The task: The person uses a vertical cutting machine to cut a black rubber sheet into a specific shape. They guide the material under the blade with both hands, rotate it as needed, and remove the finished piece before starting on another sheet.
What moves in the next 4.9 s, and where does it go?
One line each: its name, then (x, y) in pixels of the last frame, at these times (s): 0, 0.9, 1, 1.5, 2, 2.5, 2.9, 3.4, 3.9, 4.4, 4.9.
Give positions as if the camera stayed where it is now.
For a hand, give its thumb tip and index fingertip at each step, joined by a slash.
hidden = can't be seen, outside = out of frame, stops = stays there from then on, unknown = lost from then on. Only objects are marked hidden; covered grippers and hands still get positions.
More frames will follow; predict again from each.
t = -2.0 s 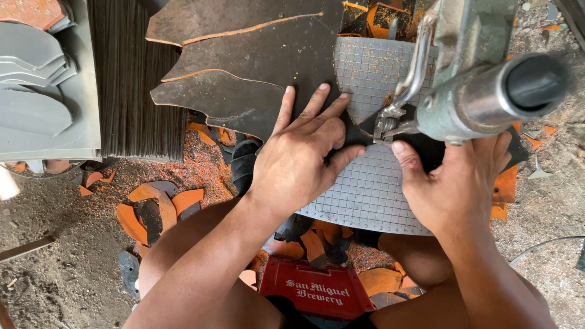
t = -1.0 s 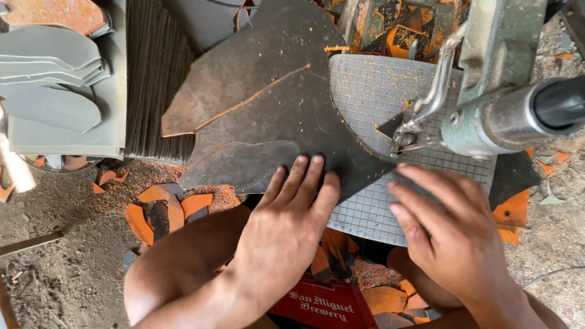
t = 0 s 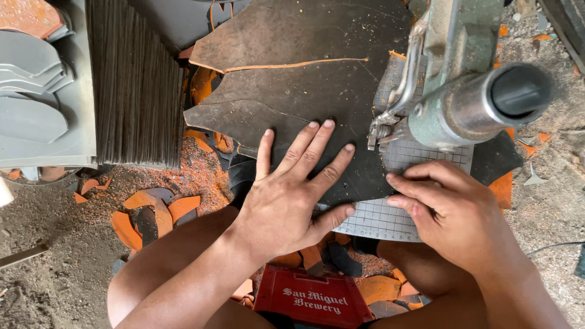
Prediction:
black rubber sheet: (311, 96) (315, 81) (315, 77) (315, 72) (312, 67) (316, 60) (319, 57) (296, 63) (272, 80) (257, 107) (262, 103)
left hand: (353, 211)/(348, 150) (352, 195)/(355, 138) (353, 193)/(356, 136) (351, 188)/(355, 130) (352, 180)/(353, 125) (351, 170)/(355, 113) (350, 166)/(356, 109) (354, 166)/(347, 110) (327, 197)/(337, 145) (349, 194)/(350, 135) (362, 185)/(352, 127)
right hand: (406, 200)/(392, 179) (399, 198)/(392, 176) (396, 197)/(392, 174) (395, 187)/(393, 170) (395, 175)/(400, 160) (394, 168)/(404, 154) (394, 163)/(408, 152) (394, 152)/(412, 135) (396, 152)/(433, 123) (414, 132)/(433, 117) (400, 164)/(397, 143)

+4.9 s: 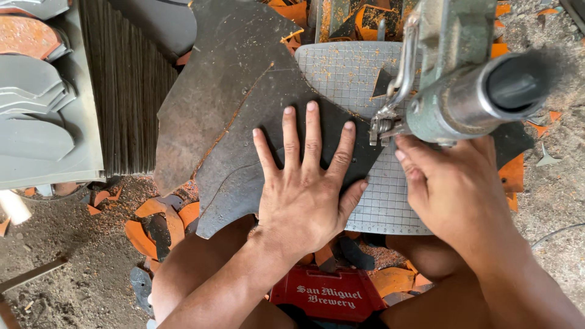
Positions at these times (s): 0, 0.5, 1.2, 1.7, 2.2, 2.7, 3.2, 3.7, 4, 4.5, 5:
black rubber sheet: (256, 110) (252, 111) (249, 107) (313, 275) (363, 289) (371, 276) (373, 272) (374, 280) (354, 266) (349, 264) (353, 251)
left hand: (363, 186)/(349, 127) (365, 180)/(349, 122) (372, 163)/(348, 104) (351, 257)/(339, 197) (393, 266)/(363, 199) (391, 247)/(361, 179) (394, 227)/(362, 162) (398, 219)/(355, 153) outside/(354, 278) (336, 321)/(348, 278) (337, 313)/(352, 268)
right hand: (401, 161)/(396, 140) (400, 162)/(394, 138) (404, 140)/(404, 122) (395, 237)/(388, 197) (395, 206)/(398, 178) (394, 189)/(396, 165) (394, 179)/(397, 156) (397, 171)/(399, 150) (399, 210)/(416, 168) (397, 210)/(400, 167) (398, 187)/(400, 143)

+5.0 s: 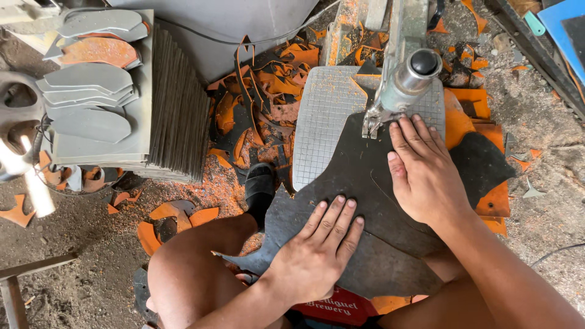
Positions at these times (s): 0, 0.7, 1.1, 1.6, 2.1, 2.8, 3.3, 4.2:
black rubber sheet: (356, 206) (360, 196) (369, 189) (391, 177) (394, 169) (401, 171) (401, 166) (401, 155)
left hand: (341, 259)/(355, 218) (338, 254)/(356, 209) (348, 245)/(364, 201) (389, 237)/(388, 195) (397, 225)/(395, 182) (315, 268)/(343, 227) (325, 266)/(352, 222) (317, 254)/(345, 209)
right hand: (393, 155)/(395, 124) (394, 143)/(397, 123) (396, 130)/(395, 120) (399, 124)/(398, 111) (399, 106)/(396, 92) (383, 212)/(389, 192) (394, 205)/(393, 187) (394, 198)/(391, 180)

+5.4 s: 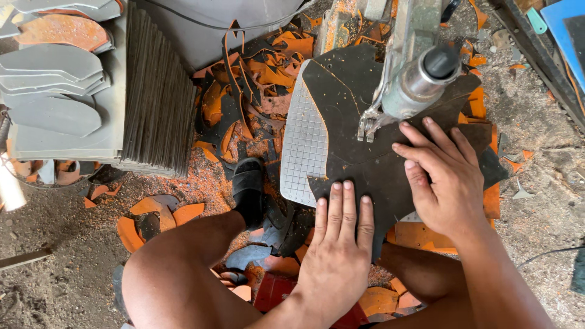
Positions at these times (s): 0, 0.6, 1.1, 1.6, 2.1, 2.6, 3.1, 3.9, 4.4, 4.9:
black rubber sheet: (384, 142) (376, 128) (372, 112) (372, 108) (368, 103) (361, 88) (351, 77) (341, 80) (325, 100) (323, 94)
left hand: (360, 242)/(361, 198) (393, 230)/(389, 188) (417, 216)/(416, 176) (445, 204)/(429, 161) (440, 231)/(437, 163) (316, 150)/(318, 123) (318, 153)/(320, 126) (315, 171)/(325, 151) (331, 191)/(341, 162) (335, 178)/(346, 157)
right hand: (408, 158)/(397, 146) (417, 129)/(410, 123) (427, 104)/(430, 103) (461, 107)/(472, 90) (439, 144)/(440, 126) (357, 190)/(413, 117) (367, 181)/(406, 103) (404, 174)/(414, 117) (405, 168)/(411, 140) (399, 170)/(410, 129)

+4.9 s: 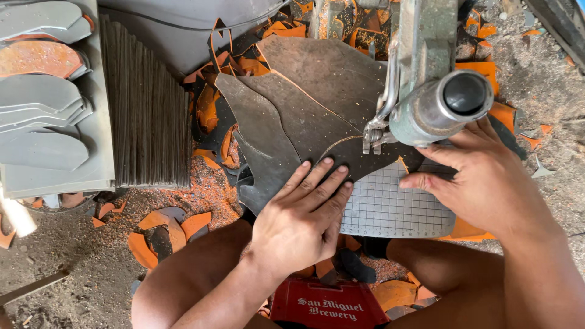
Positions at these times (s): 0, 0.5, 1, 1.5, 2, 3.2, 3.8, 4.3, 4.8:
black rubber sheet: (315, 114) (313, 113) (309, 104) (313, 93) (345, 57) (373, 119) (397, 196) (396, 180) (397, 177)
black and orange rubber offcut: hidden hidden hidden hidden (264, 99) (233, 158) stops
left hand: (336, 208)/(347, 185) (340, 202)/(350, 177) (340, 194)/(348, 166) (341, 180)/(349, 153) (329, 166)/(327, 125) (333, 164)/(329, 141) (345, 265)/(344, 215) (341, 252)/(337, 201) (337, 248)/(335, 203)
right hand: (407, 190)/(415, 144) (402, 176)/(410, 140) (403, 149)/(405, 136) (407, 141)/(411, 120) (404, 141)/(420, 114) (414, 203)/(423, 116) (380, 273)/(405, 210) (377, 257)/(394, 214) (371, 259)/(389, 217)

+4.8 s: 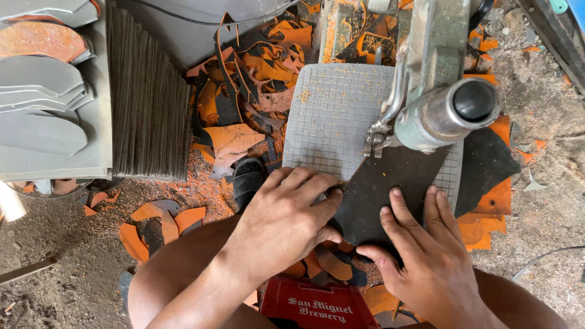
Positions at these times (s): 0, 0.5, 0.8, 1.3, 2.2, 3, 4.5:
black rubber sheet: (398, 174) (396, 164) (396, 157) (394, 145) (401, 137) (397, 129) (395, 104)
left hand: (335, 241)/(336, 196) (346, 233)/(342, 193) (360, 229)/(349, 193) (384, 222)/(363, 191) (388, 215)/(370, 181) (360, 186)/(356, 172) (360, 151)/(340, 138)
right hand: (366, 254)/(387, 213) (376, 244)/(395, 204) (389, 234)/(402, 194) (422, 220)/(415, 181) (405, 221)/(420, 174) (399, 212)/(420, 164) (397, 181)/(417, 147)

